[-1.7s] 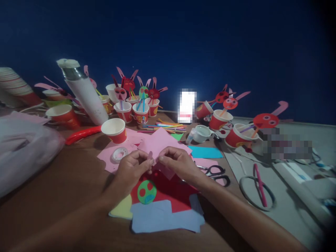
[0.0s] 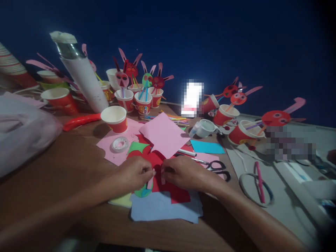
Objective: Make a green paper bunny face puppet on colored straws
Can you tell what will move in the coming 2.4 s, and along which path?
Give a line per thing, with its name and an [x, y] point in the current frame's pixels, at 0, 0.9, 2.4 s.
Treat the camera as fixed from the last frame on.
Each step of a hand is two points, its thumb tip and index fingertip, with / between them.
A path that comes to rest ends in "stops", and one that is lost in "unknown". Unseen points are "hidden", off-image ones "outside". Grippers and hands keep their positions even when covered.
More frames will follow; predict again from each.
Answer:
pink paper bunny ear: [151, 182] hidden [159, 178]
right hand: [168, 174]/[165, 177] [165, 168]/[172, 171] [172, 185]/[167, 183]

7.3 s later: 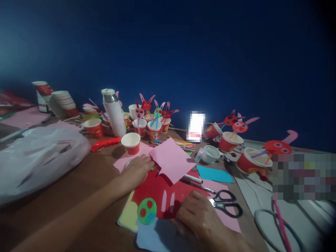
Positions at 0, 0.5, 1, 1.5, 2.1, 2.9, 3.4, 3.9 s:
pink paper sheet with a cut edge: [172, 160] [172, 160] [173, 158] [163, 149] [164, 152] stops
green paper scrap: [153, 168] [138, 188] [134, 192] [130, 197] stops
left hand: [145, 170]/[151, 170] [139, 179]/[135, 184] [164, 171]/[166, 170] [157, 157]/[157, 160] [160, 164]/[152, 170] [159, 172]/[158, 175] [159, 169]/[158, 173] [158, 172]/[161, 175]
right hand: [177, 214]/[182, 226] [181, 209]/[187, 222] [182, 203]/[186, 212] [178, 201]/[183, 210] [180, 178]/[179, 181] [184, 176]/[183, 180] [182, 180]/[182, 183] [179, 183]/[177, 186]

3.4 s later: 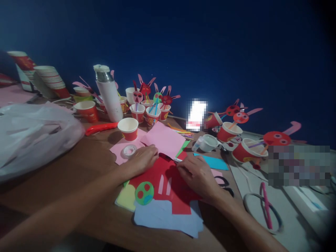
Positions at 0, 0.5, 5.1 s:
left hand: [157, 155]/[155, 159] [155, 158]/[158, 161] [158, 181]/[159, 184]
right hand: [180, 166]/[179, 169] [176, 169]/[174, 172] [187, 177]/[185, 180]

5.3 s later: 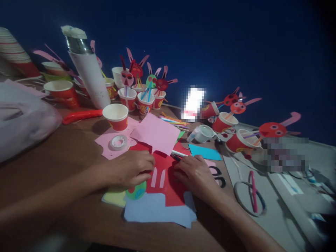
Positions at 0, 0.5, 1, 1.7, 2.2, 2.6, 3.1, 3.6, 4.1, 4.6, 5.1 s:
black and clear pen: [177, 158] [177, 158] [177, 158] [177, 158] [188, 160] [193, 159] [195, 176] [187, 180] [182, 182] [180, 185] [180, 186]
left hand: [151, 174]/[152, 176] [151, 171]/[152, 175] [152, 184]/[153, 178] stops
right hand: [177, 169]/[177, 171] [178, 176]/[177, 181] [188, 161]/[188, 166] [184, 164]/[184, 163] [189, 162]/[187, 161] [197, 166]/[188, 163] [188, 177]/[188, 177] [180, 182]/[175, 170] [172, 179]/[166, 172] [168, 179]/[167, 177] [168, 179]/[167, 178]

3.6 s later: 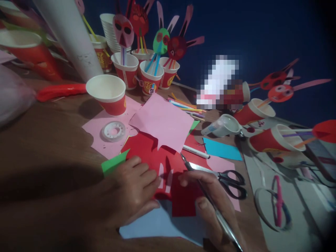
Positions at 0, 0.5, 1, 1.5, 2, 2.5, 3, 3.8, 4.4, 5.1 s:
black and clear pen: [212, 202] [202, 203] [198, 203] [197, 206] [201, 204] [202, 194] stops
left hand: [161, 198]/[162, 183] [162, 204]/[158, 188] [162, 200]/[159, 187] [162, 202]/[157, 189] [163, 201]/[160, 187] [162, 200]/[157, 188] [162, 201]/[152, 192] [161, 199]/[154, 191] stops
right hand: [198, 200]/[189, 177] [183, 189]/[176, 180] [178, 187]/[177, 184] [178, 187]/[176, 185] [179, 186]/[178, 184] [182, 184]/[184, 174] [175, 178]/[178, 180] [175, 176]/[177, 182] [176, 176]/[179, 182] [176, 178]/[179, 187]

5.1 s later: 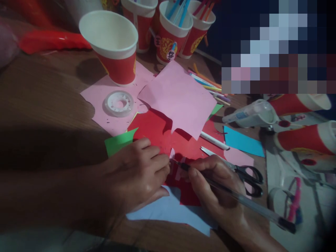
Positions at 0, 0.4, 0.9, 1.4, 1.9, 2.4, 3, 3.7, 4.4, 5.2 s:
black and clear pen: [234, 194] [231, 195] [238, 195] [237, 192] [231, 194] [244, 199] [201, 212] [223, 214] [233, 211] [227, 209]
left hand: [170, 186]/[163, 174] [171, 186]/[163, 174] [170, 185]/[166, 172] [170, 188]/[164, 174] [171, 187]/[162, 174] [169, 187]/[162, 174] [171, 183]/[163, 174] [168, 186]/[159, 180] [165, 193]/[164, 180] [165, 194]/[166, 178]
right hand: [192, 168]/[194, 178] [190, 170]/[192, 177] [194, 168]/[196, 174] [193, 167]/[196, 176] [190, 169]/[193, 176] [198, 170]/[199, 173] [179, 188]/[175, 177] [194, 199]/[183, 174] [192, 179]/[192, 181] [186, 177]/[188, 180]

